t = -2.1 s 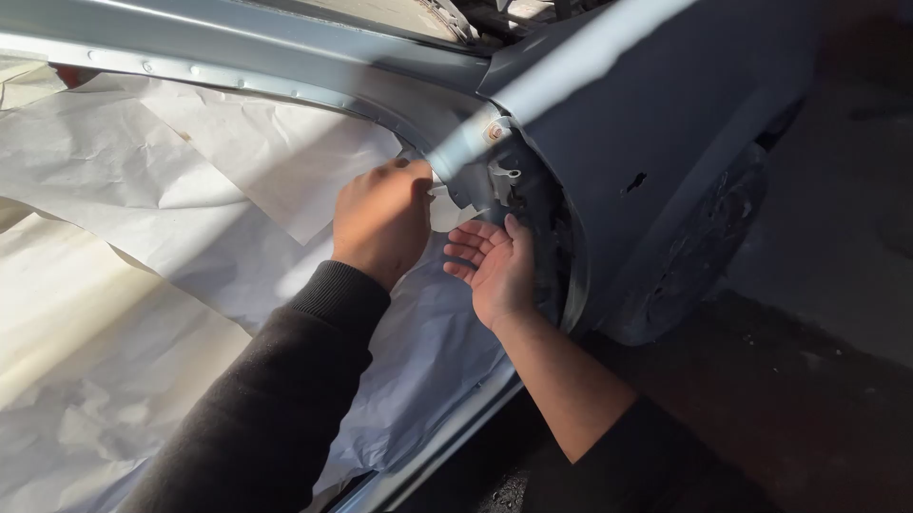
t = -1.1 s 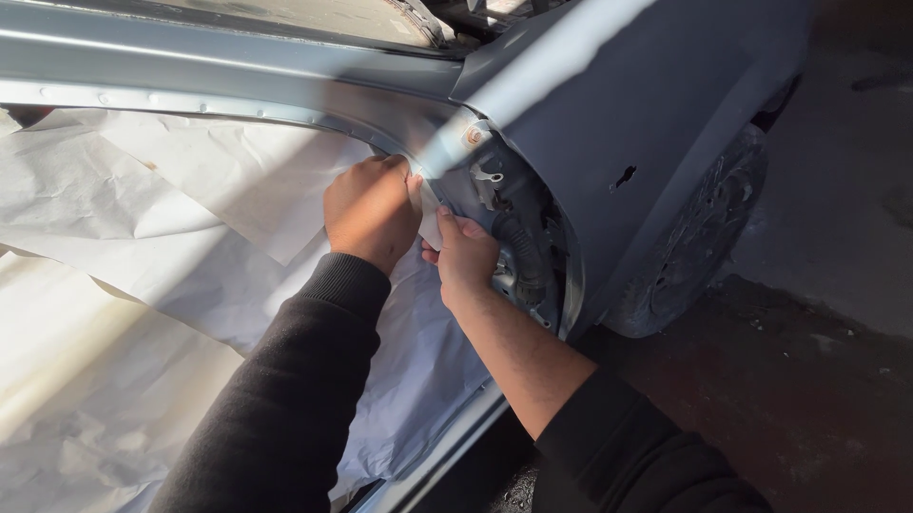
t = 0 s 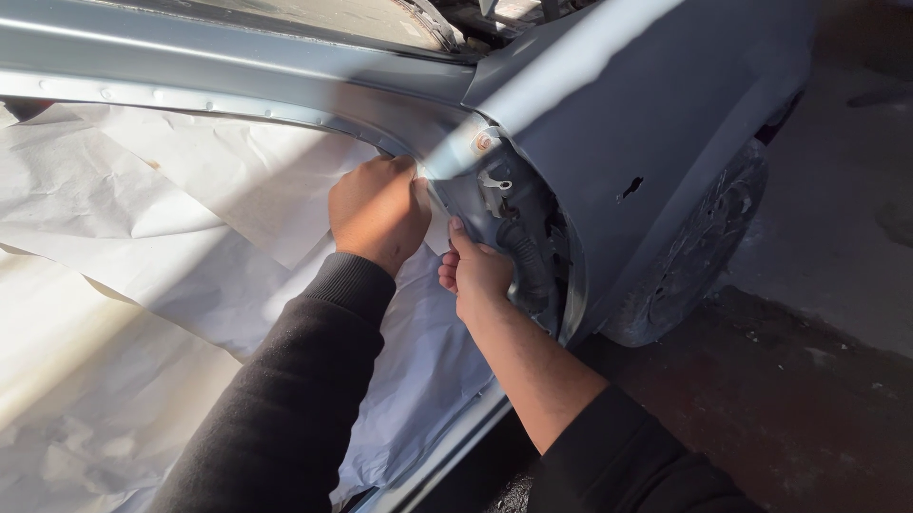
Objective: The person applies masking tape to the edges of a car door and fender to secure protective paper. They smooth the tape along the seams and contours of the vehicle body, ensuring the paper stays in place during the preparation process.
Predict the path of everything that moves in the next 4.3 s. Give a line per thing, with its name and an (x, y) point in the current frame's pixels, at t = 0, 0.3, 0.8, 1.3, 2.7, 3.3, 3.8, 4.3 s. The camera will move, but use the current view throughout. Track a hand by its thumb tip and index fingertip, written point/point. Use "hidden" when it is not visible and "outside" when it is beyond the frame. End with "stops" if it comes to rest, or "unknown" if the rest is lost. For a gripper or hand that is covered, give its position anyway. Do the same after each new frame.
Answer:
short strip of masking tape: (437, 221) (437, 227) (437, 223) (436, 225) (425, 221) (417, 208) (417, 212) (417, 216)
left hand: (410, 188)/(406, 196) (411, 189)/(406, 196) (415, 182)/(405, 192) (409, 186)/(406, 206) (397, 182)/(406, 204) (391, 192)/(402, 199) (399, 184)/(404, 191) (385, 201)/(398, 197)
right hand: (456, 220)/(452, 251) (473, 255)/(473, 272) (458, 280)/(453, 275) (455, 277)/(453, 261) (437, 268)/(431, 252) (442, 249)/(422, 222) (443, 247)/(420, 218) (443, 246)/(417, 211)

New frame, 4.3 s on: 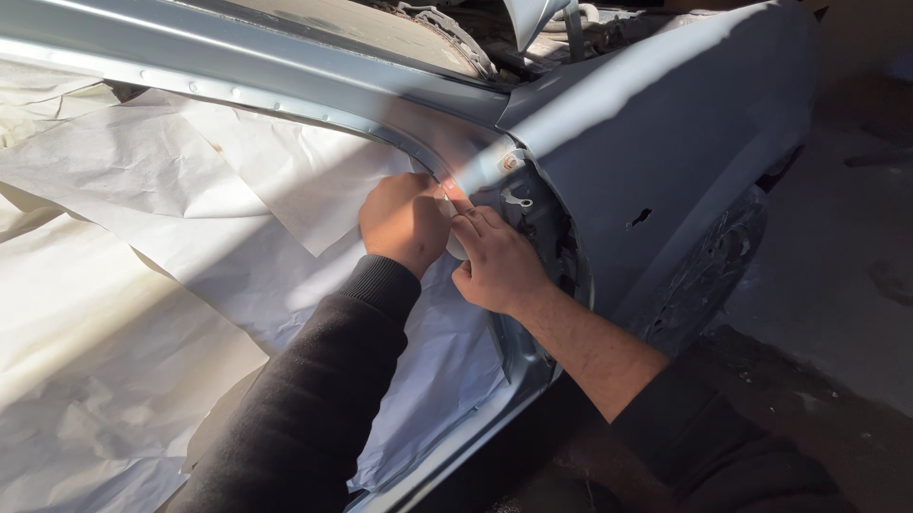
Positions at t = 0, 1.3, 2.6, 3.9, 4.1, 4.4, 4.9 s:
short strip of masking tape: (452, 228) (468, 196) (485, 193) (472, 202) (476, 190) stops
left hand: (427, 211)/(436, 210) (453, 277)/(431, 218) (444, 280)/(447, 249) (428, 254)/(424, 233) (419, 250)/(399, 262) (308, 199)/(278, 205) (295, 186)/(247, 167)

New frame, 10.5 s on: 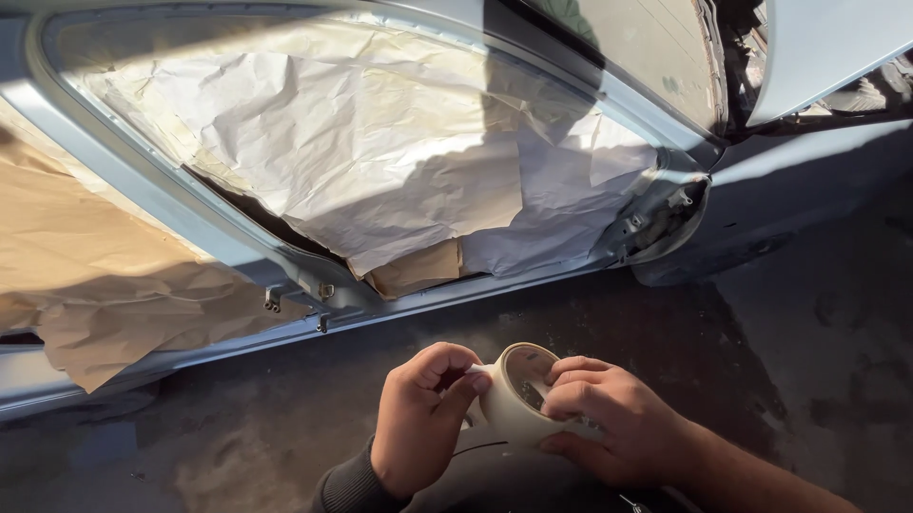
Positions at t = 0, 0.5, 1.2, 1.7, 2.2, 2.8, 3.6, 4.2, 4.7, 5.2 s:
roll of masking tape: (526, 393) (597, 325) (579, 309) outside outside hidden hidden hidden hidden hidden
long strip of masking tape: (482, 385) (526, 347) (442, 349) (306, 318) (410, 232) (609, 172) (598, 161) stops
left hand: (481, 384)/(481, 378) (496, 360)/(489, 358) (380, 325)/(379, 328) (317, 317)/(269, 306) (409, 236)/(392, 231) (620, 149)/(616, 149) (605, 141)/(600, 144) stops
right hand: (540, 451)/(550, 419) (575, 355)/(574, 302) (578, 345)/(576, 343) outside (435, 199)/(437, 178) (642, 180)/(646, 184) (647, 160)/(647, 174) (644, 159)/(645, 169) (645, 154)/(646, 160) (646, 156)/(649, 170)

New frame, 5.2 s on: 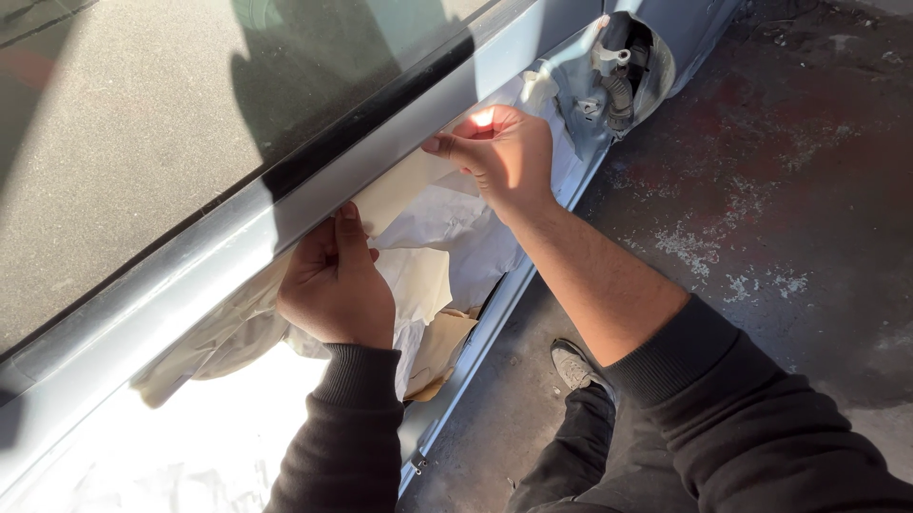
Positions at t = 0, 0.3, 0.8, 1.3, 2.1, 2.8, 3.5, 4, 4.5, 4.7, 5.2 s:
long strip of masking tape: (394, 190) (400, 186) (381, 200) (390, 187) (326, 240) (360, 245) (341, 284) (339, 289) (343, 304) (347, 305) (364, 271)
left hand: (345, 212)/(357, 224) (344, 213)/(355, 223) (342, 211)/(356, 224) (321, 220)/(359, 249) (424, 350)/(414, 342) (422, 309)/(400, 304) (375, 259)/(362, 268) (331, 276)/(357, 272) (317, 318)/(335, 303) (312, 323)/(331, 303) (387, 246)/(387, 249)
right hand: (429, 142)/(457, 142) (440, 134)/(453, 123) (413, 221)/(394, 155) (349, 257)/(338, 240) (476, 247)/(465, 235) (423, 180)/(410, 173) (438, 196)/(434, 185) (441, 191)/(442, 189) (448, 180)/(448, 182) stops

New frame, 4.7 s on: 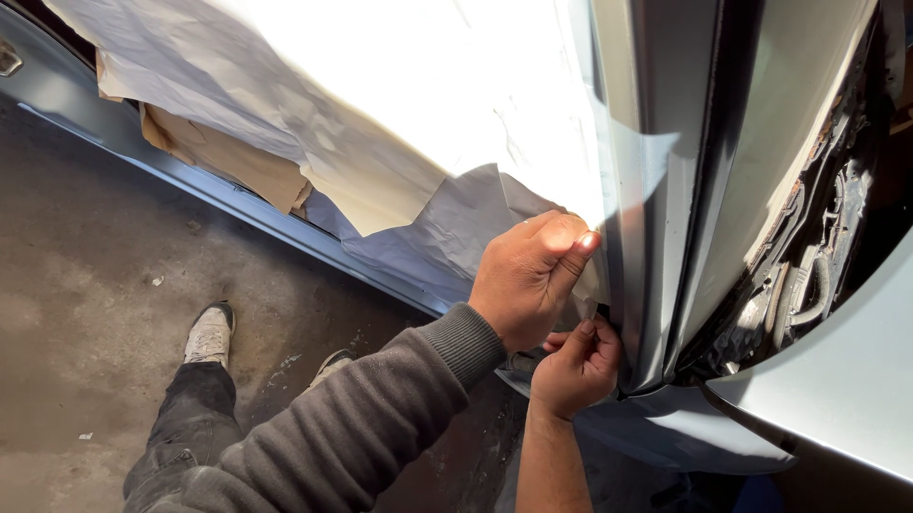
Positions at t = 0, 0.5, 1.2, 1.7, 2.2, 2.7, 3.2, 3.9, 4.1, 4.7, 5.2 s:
long strip of masking tape: (591, 275) (593, 277) (590, 280) (584, 275) (581, 295) (598, 277) (582, 282) (572, 284) (566, 276) (509, 280) (523, 273)
left hand: (591, 234)/(589, 248) (599, 296)/(586, 288) (592, 296)/(592, 272) (587, 293)/(590, 267) (592, 263)/(591, 266) (593, 316)/(598, 293) (584, 320)/(586, 316) (581, 318)/(580, 316) (579, 303)/(571, 306) (558, 278)/(552, 267) (563, 272)/(562, 265)
right hand: (590, 323)/(587, 320) (586, 319)/(589, 313) (585, 336)/(583, 329) (578, 333)/(575, 328) (598, 343)/(595, 335) (559, 341)/(589, 333) (554, 370)/(562, 358) (523, 397)/(532, 384) (522, 398)/(531, 384) (493, 384)/(497, 372) (496, 397)/(501, 383)

